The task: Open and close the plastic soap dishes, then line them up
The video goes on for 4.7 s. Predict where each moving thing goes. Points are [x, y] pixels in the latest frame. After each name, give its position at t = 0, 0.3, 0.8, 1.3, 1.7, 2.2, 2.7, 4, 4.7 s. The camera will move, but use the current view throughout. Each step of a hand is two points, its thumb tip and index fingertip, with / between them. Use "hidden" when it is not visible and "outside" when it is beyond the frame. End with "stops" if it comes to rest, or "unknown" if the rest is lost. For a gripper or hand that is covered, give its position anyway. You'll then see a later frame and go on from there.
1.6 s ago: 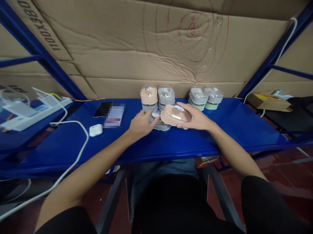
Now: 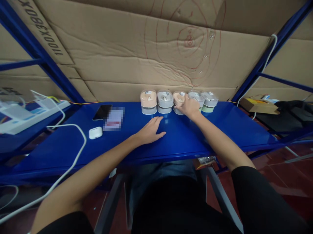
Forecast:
gray soap dish: [165, 99] [165, 99] [163, 99] [167, 123] [168, 129] [170, 127] [153, 117] [172, 127] [187, 117]
clear soap dish lid: hidden hidden hidden [166, 120] [169, 127] [187, 115] [187, 119] [172, 125] hidden
left hand: [165, 132]/[164, 118] [165, 133]/[165, 118] [161, 126]/[160, 115] [160, 127]/[157, 107] [167, 142]/[166, 117] [167, 136]/[169, 129] [153, 124]/[150, 121] [166, 135]/[161, 114] [154, 105]/[142, 93]
right hand: [174, 106]/[186, 97] [175, 105]/[188, 93] [169, 108]/[164, 97] [175, 128]/[169, 116] [171, 144]/[164, 120] [186, 121]/[184, 111] [188, 129]/[183, 114] [171, 137]/[166, 120] [179, 113]/[178, 105]

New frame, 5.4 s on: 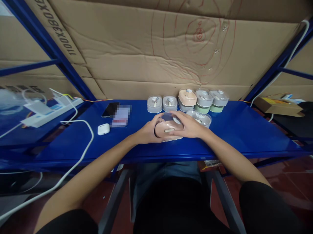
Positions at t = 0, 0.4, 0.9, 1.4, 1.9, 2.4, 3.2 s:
pink soap dish: [168, 129] [168, 127] [153, 117] [169, 127] [169, 128] [167, 128] [170, 136]
gray soap dish: [201, 119] [201, 119] [201, 119] [201, 119] [201, 119] [201, 119] [169, 123]
clear soap dish lid: [170, 122] [185, 108] [178, 119] [187, 104] [172, 123] [168, 126] hidden
left hand: [165, 139]/[166, 113] [164, 136]/[170, 129] [152, 126]/[150, 121] [165, 137]/[166, 125] [167, 141]/[163, 113] [167, 140]/[165, 119] [164, 140]/[165, 113]
right hand: [169, 135]/[166, 112] [178, 116]/[182, 101] [176, 130]/[173, 112] [180, 113]/[186, 94] [169, 135]/[167, 114] [166, 137]/[162, 116] [172, 135]/[164, 111]

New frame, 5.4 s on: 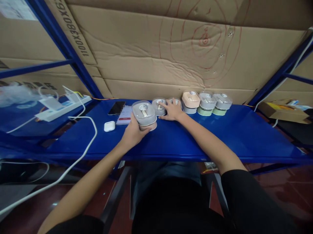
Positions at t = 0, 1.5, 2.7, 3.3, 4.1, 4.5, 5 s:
gray soap dish: [159, 107] [166, 137] [154, 113] [155, 105] stops
gray soap dish: [174, 105] [180, 126] [184, 120] [182, 128] [166, 114] [170, 112] [180, 129]
clear soap dish lid: hidden hidden [185, 118] [192, 114] [196, 120] stops
right hand: [159, 118]/[159, 102] [175, 150]/[168, 127] [186, 129]/[183, 113] [188, 124]/[187, 108] [196, 131]/[195, 115] [195, 128]/[195, 114] [195, 127]/[195, 112]

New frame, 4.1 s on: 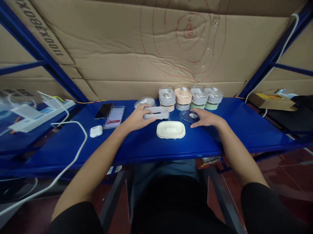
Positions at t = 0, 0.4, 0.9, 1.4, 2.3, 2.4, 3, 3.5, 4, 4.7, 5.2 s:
gray soap dish: [145, 103] [145, 103] [145, 103] [145, 103] [131, 129] [132, 130] [157, 131] [165, 129] [142, 124] [167, 132] [165, 134]
gray soap dish: [157, 113] [160, 111] [172, 128] [169, 128] [145, 113] [144, 109] [146, 105] stops
clear soap dish lid: [189, 116] [189, 115] [188, 115] [173, 125] hidden hidden hidden hidden hidden hidden hidden
clear soap dish lid: hidden hidden hidden hidden hidden hidden [159, 129] [185, 116] [185, 117] [186, 115] [166, 131]
left hand: [157, 119]/[154, 117] [160, 122]/[157, 118] [170, 139]/[171, 123] [159, 130]/[160, 112] [136, 137]/[127, 122] [137, 139]/[128, 124] [158, 142]/[153, 115] [162, 140]/[164, 132] [142, 132]/[141, 126] [164, 143]/[166, 131] [165, 144]/[159, 119]
right hand: [190, 127]/[187, 111] [189, 124]/[188, 110] [188, 123]/[187, 108] [175, 137]/[168, 119] [143, 123]/[153, 107] [140, 118]/[151, 104] [157, 143]/[153, 121] [180, 125]/[184, 112] [180, 126]/[185, 112] [180, 121]/[185, 108] [164, 146]/[158, 125]

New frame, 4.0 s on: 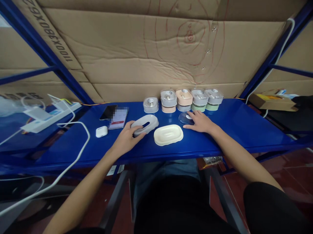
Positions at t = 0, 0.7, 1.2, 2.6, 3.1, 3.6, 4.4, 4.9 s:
pink soap dish: [184, 97] [184, 97] [184, 97] [184, 97] [180, 97] [173, 97] stops
gray soap dish: [184, 108] [184, 108] [184, 108] [184, 108] [180, 108] [174, 109] stops
pink soap dish: [168, 109] [168, 109] [168, 109] [168, 109] [165, 109] [159, 110] stops
gray soap dish: [145, 125] [170, 132] [167, 133] [152, 97] [150, 97] [142, 98] stops
gray soap dish: [169, 98] [169, 98] [169, 98] [169, 98] [165, 98] [157, 99] stops
gray soap dish: [151, 105] [151, 105] [151, 105] [151, 105] [151, 109] [145, 109] stops
gray soap dish: [200, 98] [200, 98] [200, 98] [200, 98] [196, 98] [189, 98] stops
green soap dish: [198, 108] [198, 108] [198, 108] [198, 108] [194, 109] [188, 109] stops
gray soap dish: [214, 97] [214, 97] [214, 97] hidden [211, 97] [203, 97] [210, 88] [172, 120]
green soap dish: [212, 107] [212, 107] [212, 107] hidden [209, 108] [202, 108] [202, 104] [202, 104]
clear soap dish lid: [187, 118] [187, 115] [168, 131] hidden hidden hidden hidden hidden
left hand: [145, 133]/[144, 127] [166, 143]/[168, 132] [167, 144]/[161, 119] [158, 101]/[144, 93] [143, 92]/[142, 96] [140, 93]/[137, 95] [164, 103]/[159, 92] [168, 134]/[167, 110]
right hand: [182, 126]/[186, 113] [182, 122]/[186, 110] [167, 146]/[160, 125] unknown

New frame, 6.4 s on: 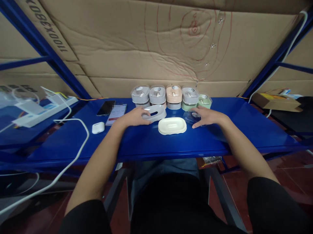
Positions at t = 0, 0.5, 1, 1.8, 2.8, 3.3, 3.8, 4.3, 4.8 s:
gray soap dish: [154, 114] [157, 110] [176, 124] [175, 122] [177, 126] [234, 116] [217, 100] stops
clear soap dish lid: [192, 117] [192, 117] [192, 116] [194, 114] [178, 124] hidden hidden hidden hidden
left hand: [151, 124]/[150, 118] [157, 120]/[154, 114] [172, 136]/[174, 119] [174, 131]/[168, 116] [176, 140]/[173, 112] [177, 134]/[174, 113] [176, 134]/[174, 115] stops
right hand: [193, 128]/[187, 112] [191, 127]/[188, 112] [190, 126]/[187, 112] [190, 122]/[189, 110] [178, 136]/[169, 118] [230, 113]/[235, 108] [218, 96]/[222, 94] [198, 104]/[201, 101] [198, 107]/[205, 103]

